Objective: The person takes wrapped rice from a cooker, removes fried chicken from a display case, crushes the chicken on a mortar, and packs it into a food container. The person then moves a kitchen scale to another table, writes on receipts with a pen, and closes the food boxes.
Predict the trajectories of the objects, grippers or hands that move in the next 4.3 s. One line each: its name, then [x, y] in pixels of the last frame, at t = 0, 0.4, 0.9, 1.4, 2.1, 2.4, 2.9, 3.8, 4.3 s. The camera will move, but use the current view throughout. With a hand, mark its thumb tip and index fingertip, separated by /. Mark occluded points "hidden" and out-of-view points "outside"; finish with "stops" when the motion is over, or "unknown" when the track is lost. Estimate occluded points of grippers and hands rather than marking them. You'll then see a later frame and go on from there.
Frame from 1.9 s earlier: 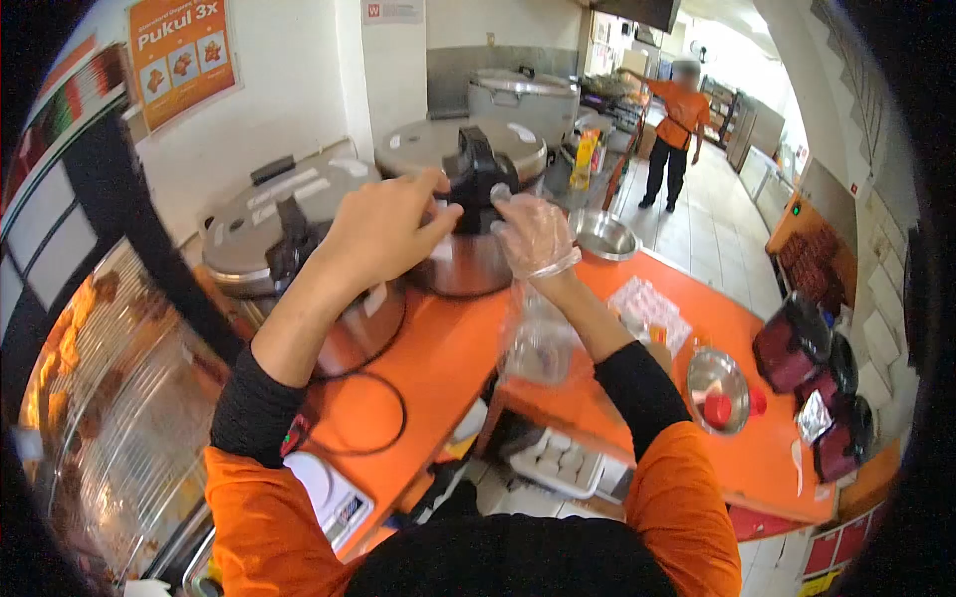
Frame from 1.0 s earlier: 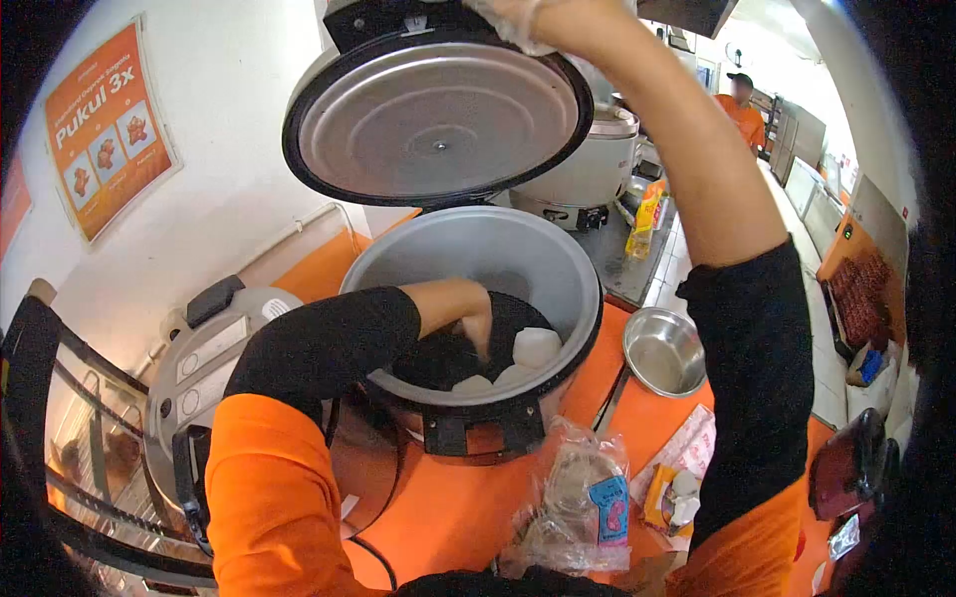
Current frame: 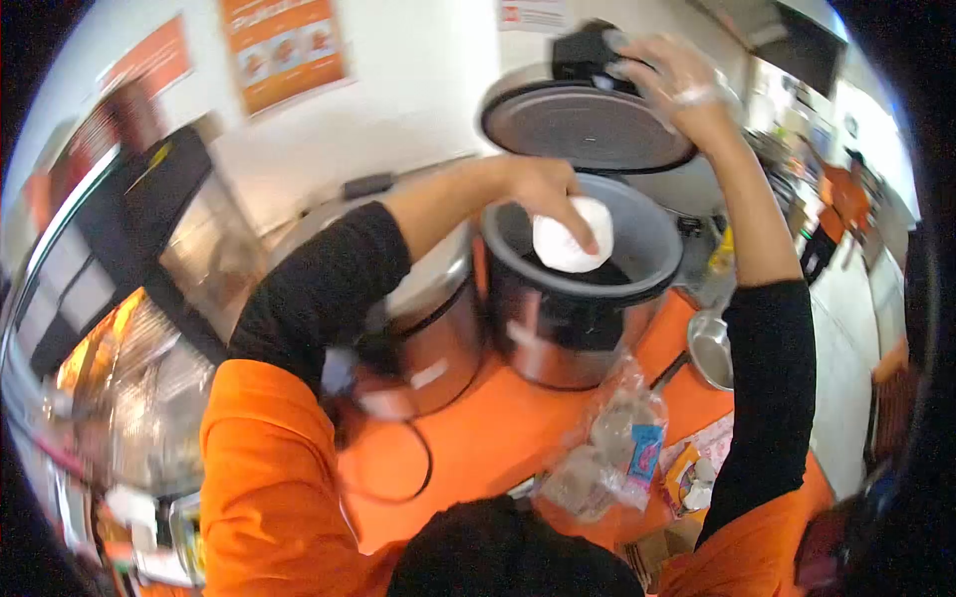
rice cooker lid: [590, 115] [548, 239] [524, 297] stops
white paper-wrapped rice: [572, 234] hidden hidden hidden [107, 556] [101, 546] [102, 536] [123, 538] [123, 538]
white and red takeaway box: hidden [137, 528] [137, 528] [138, 533] [123, 527] stops
right hand: [631, 67]/[629, 55] [620, 283]/[614, 244] [193, 538]/[178, 521] [156, 548]/[164, 544] [130, 530]/[133, 527] [131, 542]/[134, 538] [127, 546]/[130, 543] [78, 423]/[71, 413] [72, 442]/[62, 433]

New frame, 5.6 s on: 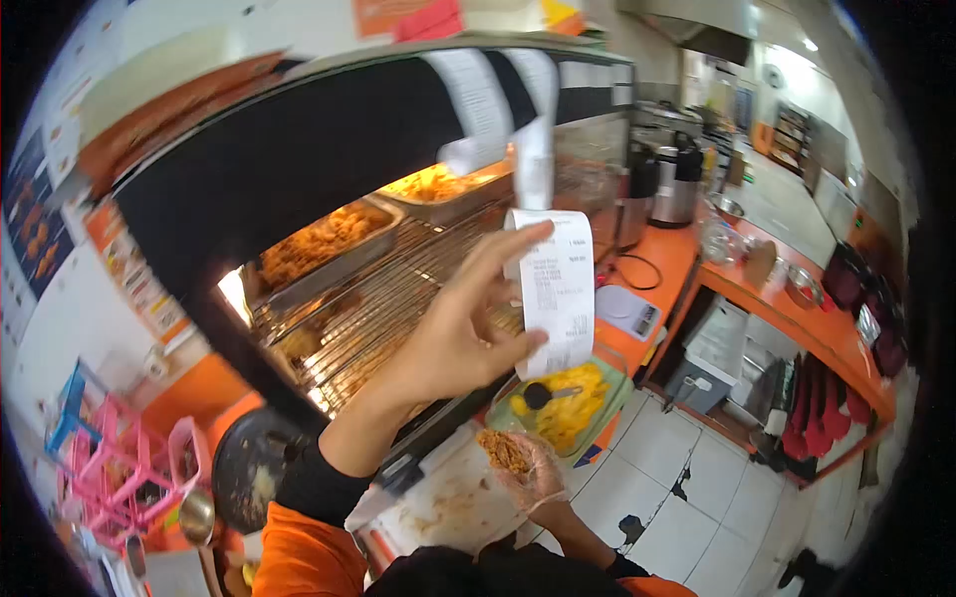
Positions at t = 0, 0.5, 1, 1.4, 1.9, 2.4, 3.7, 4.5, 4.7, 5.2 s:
piece of fried chicken: [503, 451] [218, 517] [191, 470] [185, 478] [185, 478] [185, 478] [185, 478] [182, 464] [216, 551] [329, 560]
printed paper receipt: [554, 293] [194, 506] outside outside outside outside outside [214, 574] [230, 554] [280, 531]
black stone pestle: [287, 445] [287, 445] [281, 442] [276, 439] [230, 438] [239, 462] [272, 449] [286, 442] stops
left hand: [537, 334]/[546, 227] [187, 550]/[140, 503] outside outside/[167, 593] outside/[168, 593] outside outside/[173, 596] [186, 594]/[169, 569] [204, 570]/[185, 544] [256, 544]/[246, 522]
right hand: [498, 472]/[513, 438] [269, 521]/[262, 492] [231, 476]/[212, 453] [260, 462]/[248, 426] [199, 445]/[199, 419] [202, 467]/[205, 457] [255, 463]/[235, 437] [198, 469]/[176, 439] [236, 558]/[196, 530] [324, 564]/[318, 535]

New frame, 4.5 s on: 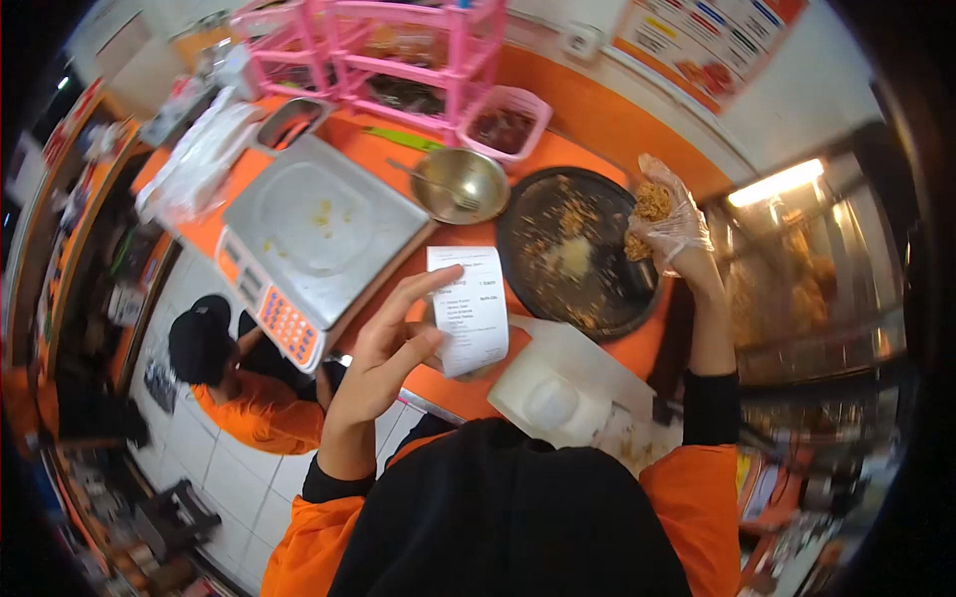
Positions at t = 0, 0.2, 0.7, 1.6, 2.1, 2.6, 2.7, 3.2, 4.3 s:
piece of fried chicken: [650, 213] [665, 414] [581, 416] stops
printed paper receipt: [468, 309] [534, 323] [591, 354] [619, 373] [601, 362] [585, 353] stops
sliding glass display door: hidden hidden hidden [827, 429] [795, 392] [795, 392] [795, 392] hidden hidden
steel kitchen scale with orange keypad: [318, 243] [318, 243] [318, 243] [318, 243] [318, 243] [318, 243] [318, 243] [325, 238] [273, 439]
left hand: [438, 338]/[453, 274] [542, 354]/[558, 295] [608, 376]/[622, 342] [703, 461]/[725, 433] [707, 471]/[722, 445] [627, 486]/[635, 458] [550, 465]/[536, 442] [244, 205]/[233, 204] [195, 497]/[207, 480]
right hand: [632, 224]/[649, 172] [642, 421]/[678, 369] [580, 420]/[612, 398] [806, 437]/[820, 434] [705, 495]/[719, 462] [706, 464]/[715, 446] [700, 470]/[705, 452] [367, 339]/[379, 326] [327, 447]/[326, 413]

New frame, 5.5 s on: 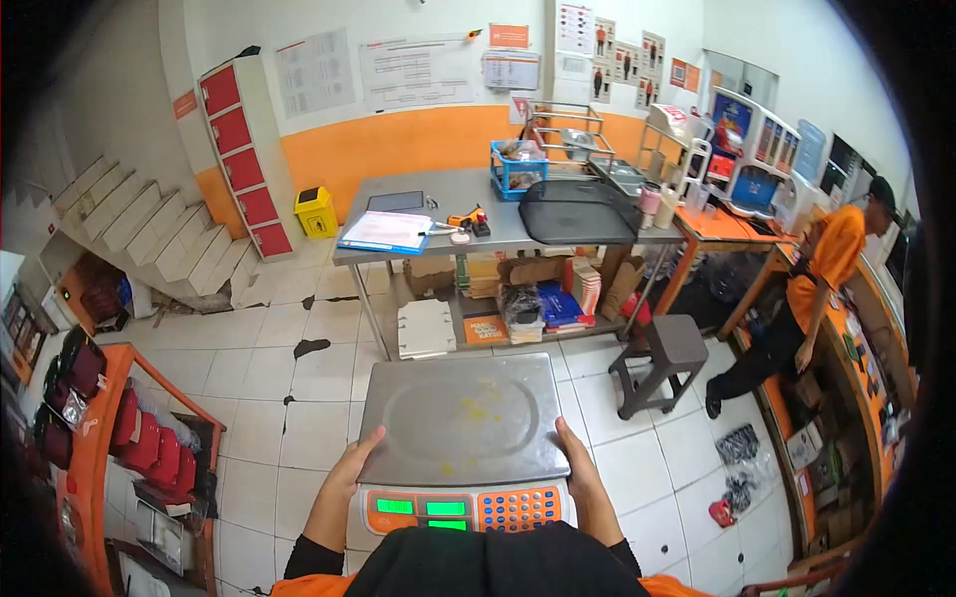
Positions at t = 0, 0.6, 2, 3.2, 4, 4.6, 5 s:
steel kitchen scale with orange keypad: [463, 440] [441, 219] [454, 178] [451, 181] [476, 168] [476, 168] hidden
left hand: [380, 429]/[388, 438] [386, 211]/[387, 231] [444, 156]/[440, 171] [440, 156]/[435, 165] [538, 190]/[540, 189] [550, 339]/[540, 340] [707, 326]/[703, 327]
right hand: [560, 422]/[546, 425] [495, 191]/[484, 206] [463, 179]/[478, 198] [456, 181]/[469, 206] [570, 275]/[571, 284] [653, 355]/[645, 365] [754, 403]/[752, 415]

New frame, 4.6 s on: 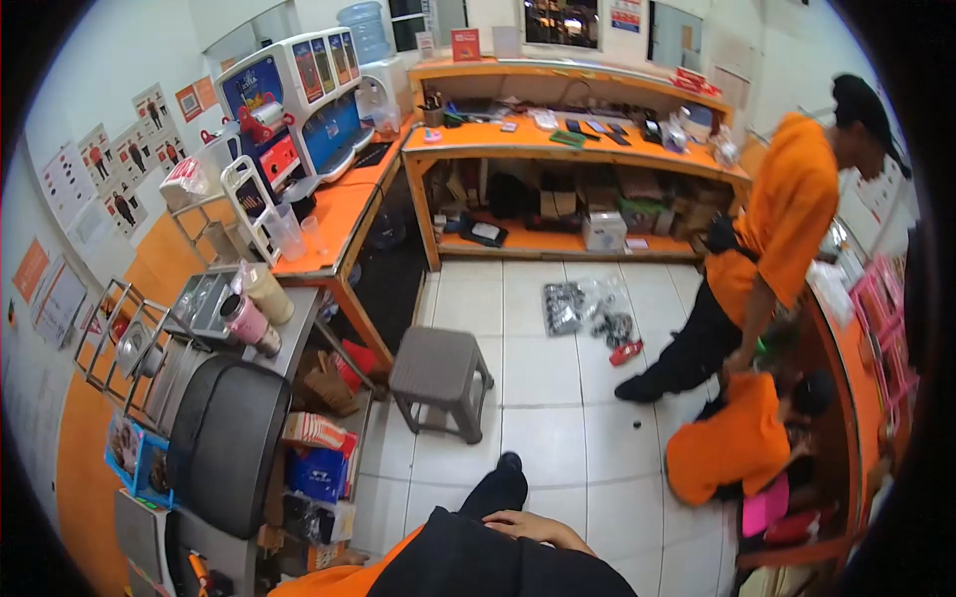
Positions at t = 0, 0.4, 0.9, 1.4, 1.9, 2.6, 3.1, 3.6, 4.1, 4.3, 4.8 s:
orange sauce sachet: hidden hidden hidden hidden [388, 122] [389, 118] [395, 147] [408, 209] [411, 342] [451, 451] outside
left hand: [379, 554]/[374, 558] [452, 351]/[447, 351] [448, 338]/[442, 349] unknown
right hand: [490, 524]/[488, 519] [601, 359]/[606, 360] [546, 215]/[547, 218] [442, 121]/[440, 122] [392, 107]/[394, 107] [380, 107]/[383, 105] unknown

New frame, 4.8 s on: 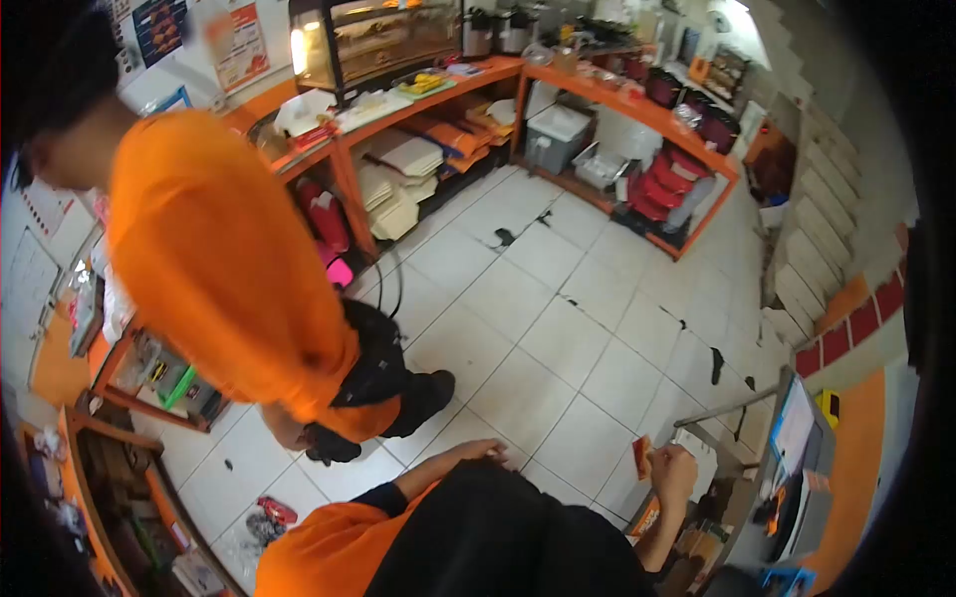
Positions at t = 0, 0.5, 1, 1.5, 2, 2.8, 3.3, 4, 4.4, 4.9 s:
orange sauce sachet: [642, 457] [629, 268] [403, 127] [309, 127] [302, 136] [302, 136] [302, 136] hidden hidden hidden
brown paper box of rice and egg: [270, 142] [270, 142] [270, 142] [270, 142] [270, 142] [256, 169] [203, 203] [182, 207] stops
printed paper receipt: hidden hidden outside outside outside outside [327, 16] [209, 208] [207, 219] [207, 217]
left hand: [495, 459]/[502, 451] [462, 293]/[455, 296] [387, 282]/[387, 291] [333, 174]/[331, 180] [279, 158]/[273, 172] [247, 174]/[246, 178] [196, 202]/[197, 218] [205, 200]/[195, 209] stops
right hand: [654, 456]/[662, 456] [623, 255]/[636, 263] [406, 112]/[409, 112] [310, 111]/[312, 114] [386, 7]/[385, 8] outside [327, 8]/[327, 5] [193, 166]/[190, 168] [187, 175]/[190, 177] [191, 175]/[190, 176]

